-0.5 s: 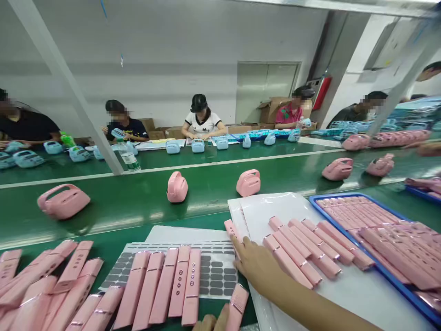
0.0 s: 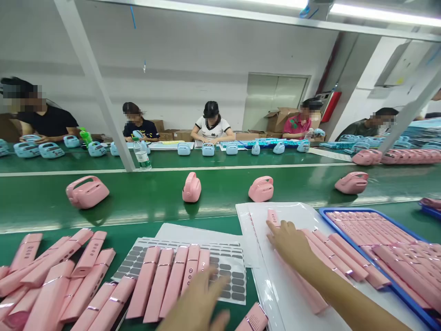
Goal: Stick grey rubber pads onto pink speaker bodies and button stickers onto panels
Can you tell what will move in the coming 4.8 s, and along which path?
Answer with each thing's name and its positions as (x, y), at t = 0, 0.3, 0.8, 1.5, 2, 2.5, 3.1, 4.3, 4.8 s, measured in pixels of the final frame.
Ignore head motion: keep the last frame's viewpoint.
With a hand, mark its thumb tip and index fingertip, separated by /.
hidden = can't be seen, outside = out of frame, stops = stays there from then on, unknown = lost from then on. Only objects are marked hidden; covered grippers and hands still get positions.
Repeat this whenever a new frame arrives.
pink speaker with handle: (192, 188) (195, 187) (195, 188) (185, 291) (195, 314) (187, 324) outside outside outside
pink microphone with buttons: (274, 221) (277, 229) stops
grey rubber pad: hidden hidden hidden hidden hidden hidden outside (206, 315) (204, 303)
grey rubber pad: hidden hidden hidden hidden (237, 241) (230, 246) (225, 255) (227, 255) (208, 245)
right hand: (274, 233)/(268, 223) (238, 255)/(237, 260) (234, 269)/(229, 272) (236, 275)/(230, 250) (237, 263)/(236, 247) (236, 277)/(231, 250) (229, 308)/(227, 262) (224, 305)/(230, 270) (199, 308)/(206, 258)

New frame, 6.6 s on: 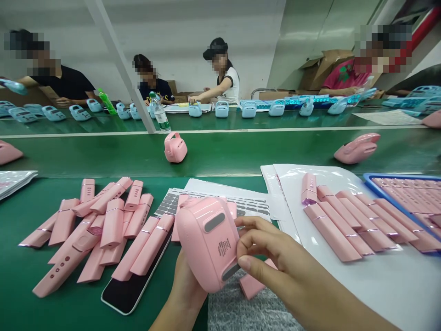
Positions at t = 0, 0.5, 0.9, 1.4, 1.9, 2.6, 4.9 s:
pink speaker with handle: (207, 243) (208, 242) (208, 241) (209, 236) (206, 234) (212, 229) (243, 153)
grey rubber pad: (214, 222) (214, 222) (213, 220) (212, 212) (205, 208) (214, 200) hidden
grey rubber pad: (231, 272) (229, 270) (228, 268) (229, 259) (221, 257) (220, 248) hidden
left hand: (207, 232)/(214, 232) (207, 234)/(215, 232) (210, 235)/(217, 229) (212, 238)/(215, 230) (215, 245)/(213, 227) (216, 234)/(212, 225) (232, 156)/(230, 154)
right hand: (242, 255)/(245, 271) (239, 256)/(242, 273) (240, 255)/(239, 268) (225, 259)/(226, 217) (223, 258)/(224, 215) (231, 246)/(230, 208) unknown

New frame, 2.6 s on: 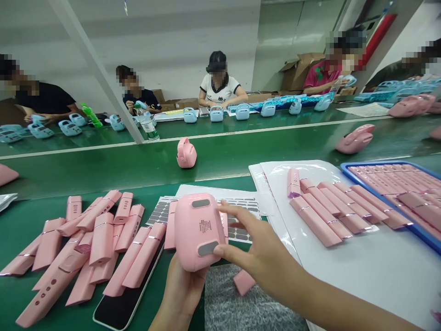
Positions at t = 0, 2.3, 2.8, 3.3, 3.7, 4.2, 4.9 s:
pink speaker with handle: (200, 231) (226, 155) (255, 143) (253, 147) stops
pink speaker with handle: (186, 154) (186, 154) (186, 154) (199, 159) (205, 180) (202, 250) (215, 262)
left hand: (205, 236)/(202, 228) (217, 159)/(215, 158) (251, 137)/(247, 140) (215, 135)/(212, 136) (203, 163)/(201, 155) (191, 226)/(192, 216) (193, 232)/(191, 221)

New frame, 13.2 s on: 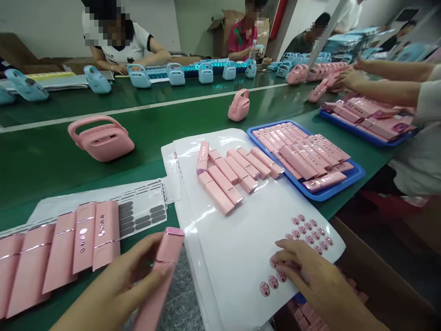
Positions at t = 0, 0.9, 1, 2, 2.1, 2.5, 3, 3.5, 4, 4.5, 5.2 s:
pink microphone with buttons: hidden (222, 271) (225, 274) (231, 275) (225, 269) (193, 254) (186, 245) (176, 232) stops
pink microphone with buttons: (216, 193) (216, 193) (216, 193) (216, 193) (216, 193) (216, 193) (217, 194) (232, 248) (245, 262) (244, 260) (201, 231)
round pink sticker: (274, 263) (267, 253) (252, 251) (242, 243) (239, 237) (205, 221) (190, 215) (173, 208) stops
round pink sticker: (265, 289) (265, 289) (265, 289) (265, 289) (265, 289) (265, 289) (265, 289) (267, 249) (239, 227) (238, 229) (197, 208)
right hand: (281, 260)/(272, 249) (272, 240)/(289, 234) (256, 240)/(274, 233) (251, 235)/(260, 232) (252, 226)/(257, 225) (277, 282)/(260, 257) (272, 287)/(262, 279) (269, 238)/(277, 229) (242, 219)/(242, 208) (242, 220)/(242, 211) (285, 278)/(267, 258)

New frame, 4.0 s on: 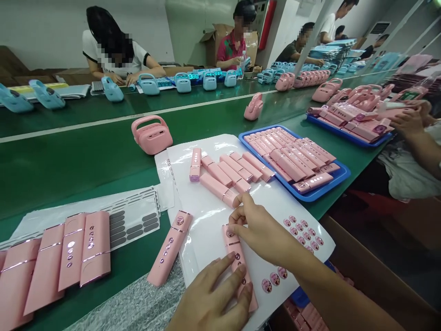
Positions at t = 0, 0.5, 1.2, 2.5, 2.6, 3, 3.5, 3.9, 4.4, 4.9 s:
pink microphone with buttons: (238, 267) (237, 264) (193, 237) (188, 243) (188, 243) (188, 243) (188, 243) (188, 243) (183, 251) (176, 259)
pink microphone with buttons: (219, 189) (219, 189) (219, 189) (239, 276) (239, 276) (239, 276) (239, 277) (226, 241) (187, 237) (188, 238)
round pink sticker: (231, 232) (230, 233) (189, 214) (182, 216) (182, 216) (182, 216) (182, 216) (182, 216) hidden hidden
round pink sticker: (267, 286) (267, 286) (267, 286) (246, 239) (245, 239) (244, 241) (244, 243) (226, 232) (206, 221) (188, 211)
left hand: (244, 297)/(248, 291) (242, 288)/(248, 288) (206, 257)/(210, 244) (239, 252)/(230, 231) (239, 253)/(230, 232) (241, 254)/(230, 231) (240, 255)/(231, 232) (224, 257)/(239, 232) (186, 225)/(179, 212) (189, 208)/(179, 189)
right hand: (234, 223)/(233, 212) (234, 224)/(234, 215) (279, 281)/(261, 261) (251, 231)/(258, 218) (249, 231)/(256, 218) (251, 233)/(256, 221) (250, 236)/(256, 227) (260, 233)/(254, 236) (283, 279)/(266, 270) (280, 276)/(271, 270)

